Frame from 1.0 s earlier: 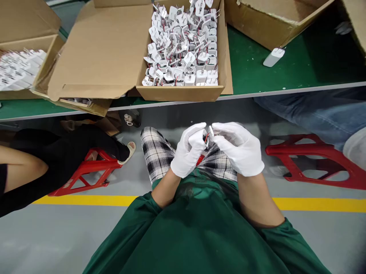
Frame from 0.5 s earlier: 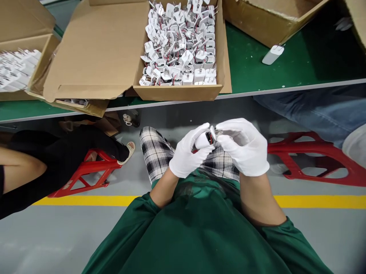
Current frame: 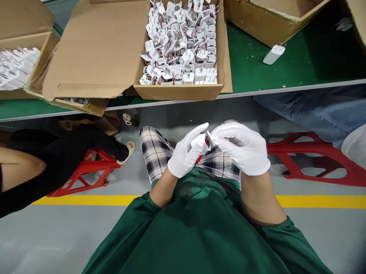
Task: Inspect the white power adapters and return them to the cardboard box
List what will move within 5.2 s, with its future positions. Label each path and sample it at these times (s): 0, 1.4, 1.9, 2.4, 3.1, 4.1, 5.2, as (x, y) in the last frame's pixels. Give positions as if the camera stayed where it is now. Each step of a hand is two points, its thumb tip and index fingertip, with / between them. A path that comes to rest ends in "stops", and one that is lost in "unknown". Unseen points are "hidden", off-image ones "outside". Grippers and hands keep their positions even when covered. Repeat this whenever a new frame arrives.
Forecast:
white power adapter with wired plug cap: (203, 142) (195, 140) (196, 144) (194, 142) (196, 140) (196, 142) (195, 145)
left hand: (203, 143)/(206, 125) (184, 127)/(201, 142) (186, 137)/(198, 154) (180, 131)/(198, 148) (186, 131)/(198, 144) (185, 131)/(200, 152) (197, 135)/(199, 143)
right hand: (215, 143)/(214, 140) (202, 146)/(200, 142) (199, 146)/(197, 145) (204, 139)/(201, 140) (205, 138)/(205, 140) (201, 144)/(200, 142) (197, 146)/(193, 141)

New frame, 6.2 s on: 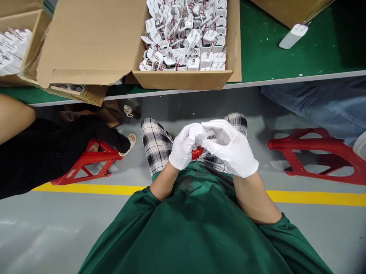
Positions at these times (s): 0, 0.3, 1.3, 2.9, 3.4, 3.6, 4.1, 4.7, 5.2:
white power adapter with wired plug cap: (198, 134) (201, 136) (203, 134) (199, 140) (193, 142) (192, 142) (192, 145) (198, 147) (199, 150)
left hand: (192, 135)/(198, 127) (195, 138)/(199, 126) (203, 127)/(201, 131) (192, 131)/(194, 145) (183, 140)/(195, 141) (182, 137)/(195, 140) (184, 128)/(194, 141) (203, 141)/(196, 150) (206, 142)/(195, 154)
right hand: (199, 144)/(201, 127) (201, 146)/(201, 127) (199, 143)/(200, 122) (197, 143)/(191, 125) (195, 143)/(187, 128) (198, 146)/(191, 133) (194, 148)/(197, 148) (195, 154)/(206, 149) (199, 151)/(207, 151)

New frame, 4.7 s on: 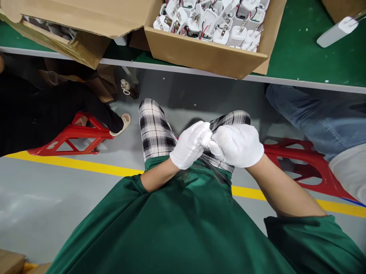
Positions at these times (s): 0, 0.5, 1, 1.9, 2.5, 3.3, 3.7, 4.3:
left hand: (215, 132)/(204, 141) (218, 134)/(203, 145) (223, 143)/(205, 146) (222, 141)/(205, 148) (214, 122)/(206, 140) (215, 150)/(213, 126) unknown
right hand: (202, 145)/(212, 142) (209, 142)/(216, 144) (207, 146)/(213, 147) unknown

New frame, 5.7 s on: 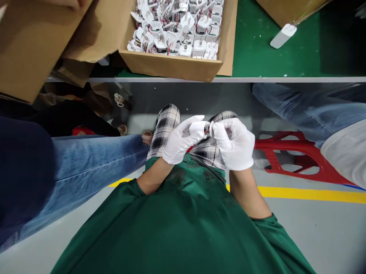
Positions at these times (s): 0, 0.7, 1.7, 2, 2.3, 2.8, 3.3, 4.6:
white power adapter with wired plug cap: (200, 129) (202, 129) (225, 133) (226, 127) (223, 128) (213, 131) (210, 127) (215, 132)
left hand: (205, 131)/(202, 118) (207, 134)/(204, 120) (229, 143)/(236, 129) (228, 138)/(238, 127) (226, 140)/(229, 111) (223, 137)/(215, 120) (195, 111)/(205, 121) (202, 118)/(215, 123)
right hand: (215, 123)/(214, 131) (219, 125)/(218, 131) (242, 140)/(252, 128) unknown

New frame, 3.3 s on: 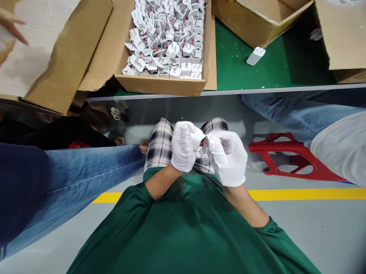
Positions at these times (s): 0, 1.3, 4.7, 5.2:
white power adapter with wired plug cap: (200, 139) (205, 144) (208, 143) (207, 147)
left hand: (185, 127)/(196, 134) (191, 133)/(204, 135) unknown
right hand: (212, 140)/(212, 138) (215, 142)/(217, 142) (211, 154)/(211, 127) (197, 154)/(200, 132)

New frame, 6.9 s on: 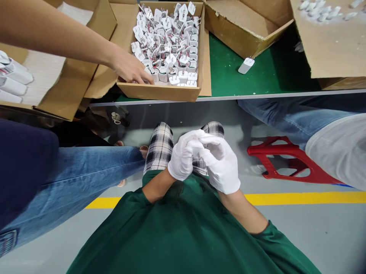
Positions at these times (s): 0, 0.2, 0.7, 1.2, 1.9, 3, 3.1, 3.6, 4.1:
white power adapter with wired plug cap: (197, 146) (197, 147) (197, 149) (198, 150) (202, 180) (199, 193) (199, 191) (199, 176) (197, 180)
left hand: (186, 147)/(198, 131) (185, 153)/(198, 131) (188, 147)/(201, 132) (189, 147)/(202, 134) (203, 188)/(207, 163) (203, 195)/(197, 197) (203, 193)/(197, 194) (200, 169)/(195, 179) (199, 173)/(195, 180)
right hand: (199, 149)/(200, 142) (199, 152)/(200, 141) (199, 153)/(202, 145) (198, 153)/(202, 148) (203, 185)/(200, 181) (198, 198)/(205, 199) (197, 195)/(204, 198) (199, 174)/(194, 180) (195, 179)/(194, 185)

